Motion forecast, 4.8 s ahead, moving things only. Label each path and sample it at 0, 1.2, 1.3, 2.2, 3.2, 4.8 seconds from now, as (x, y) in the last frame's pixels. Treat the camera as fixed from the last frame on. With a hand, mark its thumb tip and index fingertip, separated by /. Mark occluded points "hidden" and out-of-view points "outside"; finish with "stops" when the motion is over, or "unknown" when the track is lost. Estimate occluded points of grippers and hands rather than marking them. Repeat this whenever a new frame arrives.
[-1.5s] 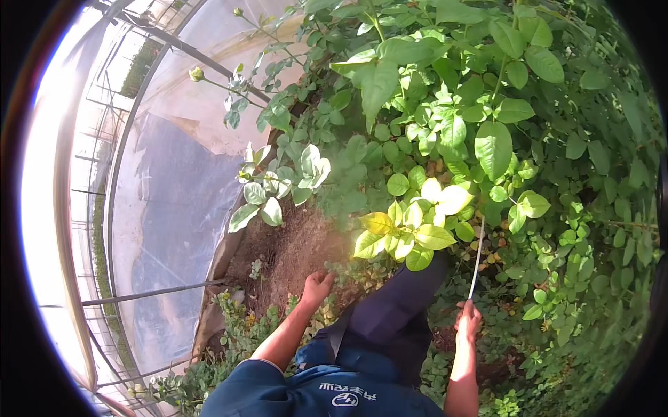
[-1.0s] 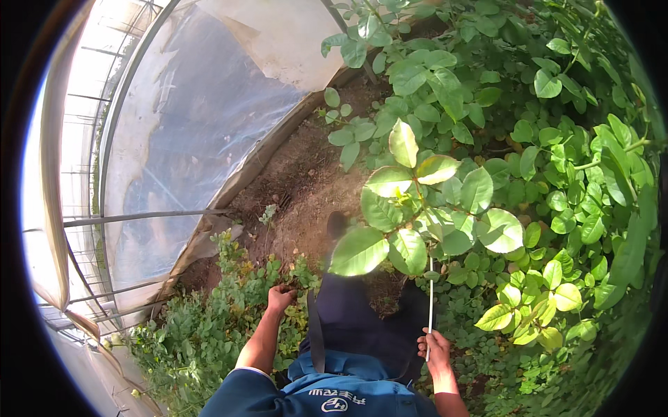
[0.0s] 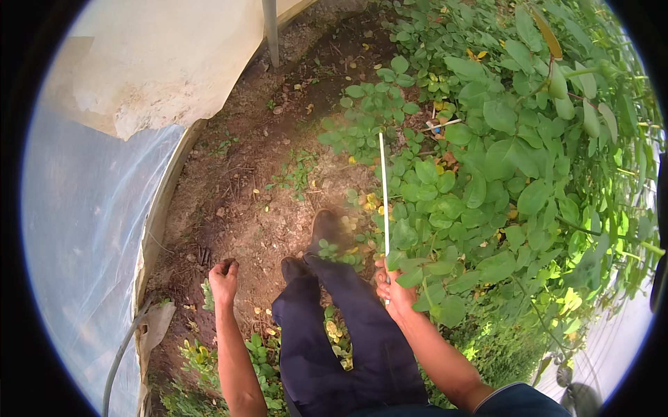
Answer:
long thin white plastic tube: (386, 217) (316, 138) (320, 133) (326, 108) (323, 109) (303, 105)
left hand: (233, 265)/(232, 261) (317, 148)/(321, 157) (321, 141)/(325, 150) (327, 121)/(332, 128) (325, 122)/(328, 129) (309, 113)/(311, 121)
right hand: (388, 262)/(379, 265) (432, 114)/(437, 112) (432, 119)/(444, 114) (439, 137)/(445, 133) (437, 130)/(441, 127) (436, 130)/(437, 126)

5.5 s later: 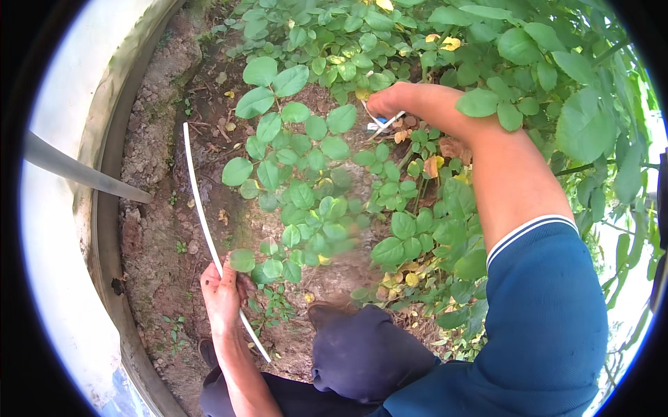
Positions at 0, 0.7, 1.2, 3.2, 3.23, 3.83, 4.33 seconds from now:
long thin white plastic tube: (212, 248) (215, 257) (217, 263) (205, 285) (201, 283) (186, 281) (193, 277)
left hand: (229, 254)/(242, 262) (234, 266)/(243, 274) (235, 270)/(245, 279) (218, 285)/(215, 297) (215, 286)/(213, 298) (194, 293)/(189, 304) (200, 287)/(194, 297)

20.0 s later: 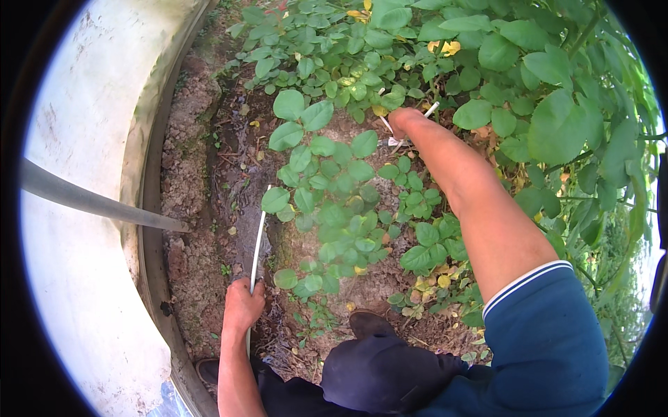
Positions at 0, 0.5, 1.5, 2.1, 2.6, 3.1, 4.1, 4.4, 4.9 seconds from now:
long thin white plastic tube: (254, 273) (258, 269) (256, 254) (265, 254) (267, 255) (267, 253) (266, 254) (267, 254) (274, 256)
left hand: (260, 285)/(253, 294) (264, 281)/(257, 289) (261, 265)/(254, 274) (268, 266)/(261, 274) (270, 266)/(264, 274) (268, 267)/(262, 275) (268, 268)/(263, 274) (268, 267)/(263, 273) (276, 270)/(269, 276)
right hand: (400, 138)/(399, 131) (398, 133)/(401, 129) (402, 133)/(407, 135) (390, 134)/(392, 129) (388, 119)/(393, 116) (404, 83)/(401, 77) (395, 89)/(397, 85) (395, 121)/(394, 119) (395, 144)/(395, 142)

